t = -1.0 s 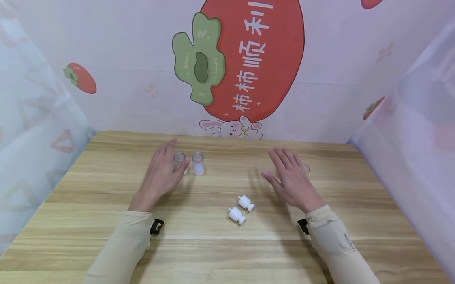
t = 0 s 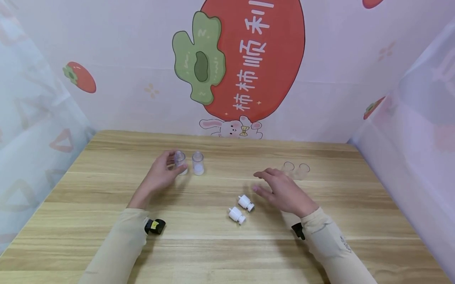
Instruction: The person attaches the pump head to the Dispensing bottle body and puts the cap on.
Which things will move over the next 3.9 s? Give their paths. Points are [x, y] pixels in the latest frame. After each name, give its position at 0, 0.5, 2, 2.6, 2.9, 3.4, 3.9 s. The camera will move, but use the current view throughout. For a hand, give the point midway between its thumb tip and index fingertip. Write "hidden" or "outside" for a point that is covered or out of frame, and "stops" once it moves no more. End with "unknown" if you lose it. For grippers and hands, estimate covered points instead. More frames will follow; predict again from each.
clear dispensing bottle body: [181, 162] [181, 161] [186, 149] [199, 157] [207, 163] [215, 169] [219, 174]
white pump head: [246, 203] [246, 203] [245, 201] [245, 201] [245, 200] [247, 197] [252, 190]
left hand: [177, 159] [178, 161] [187, 151] [200, 158] [208, 164] [217, 171] [221, 176]
right hand: [251, 183] [247, 189] [241, 203] [241, 203] [241, 204] [242, 201] [246, 193]

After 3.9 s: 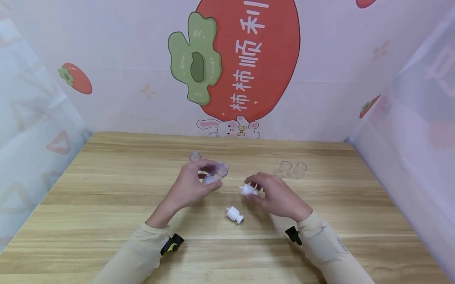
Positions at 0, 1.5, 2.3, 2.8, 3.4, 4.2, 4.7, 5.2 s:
clear dispensing bottle body: [215, 174] [224, 186] [228, 190] stops
white pump head: [249, 189] [260, 172] [260, 173] [259, 175] [258, 177] [254, 181] [252, 183] [250, 185]
left hand: [218, 176] [226, 191] [229, 194] [230, 195] [230, 197] stops
right hand: [243, 192] [254, 175] [254, 177] [252, 178] [251, 181] [248, 184] [246, 186] [244, 188]

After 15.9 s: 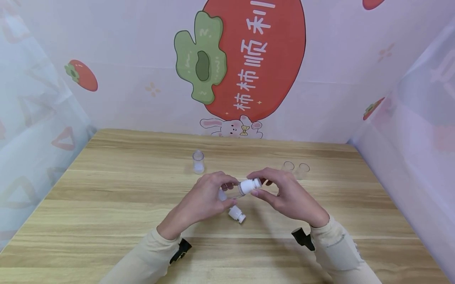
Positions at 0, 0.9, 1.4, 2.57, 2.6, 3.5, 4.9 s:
right hand: [247, 189] [246, 188] [247, 190] [247, 189] [247, 189] [246, 189] [275, 168]

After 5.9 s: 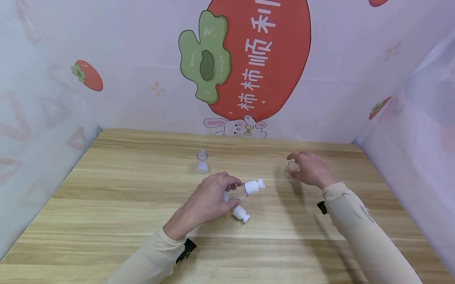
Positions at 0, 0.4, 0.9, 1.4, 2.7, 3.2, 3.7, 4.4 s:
clear plastic cap: [291, 168] [290, 168] [291, 167] [290, 164] [275, 171] [270, 174] [265, 176] [262, 180]
right hand: [286, 167] [284, 168] [286, 167] [287, 164] [272, 171] [267, 174] [262, 176] [257, 181]

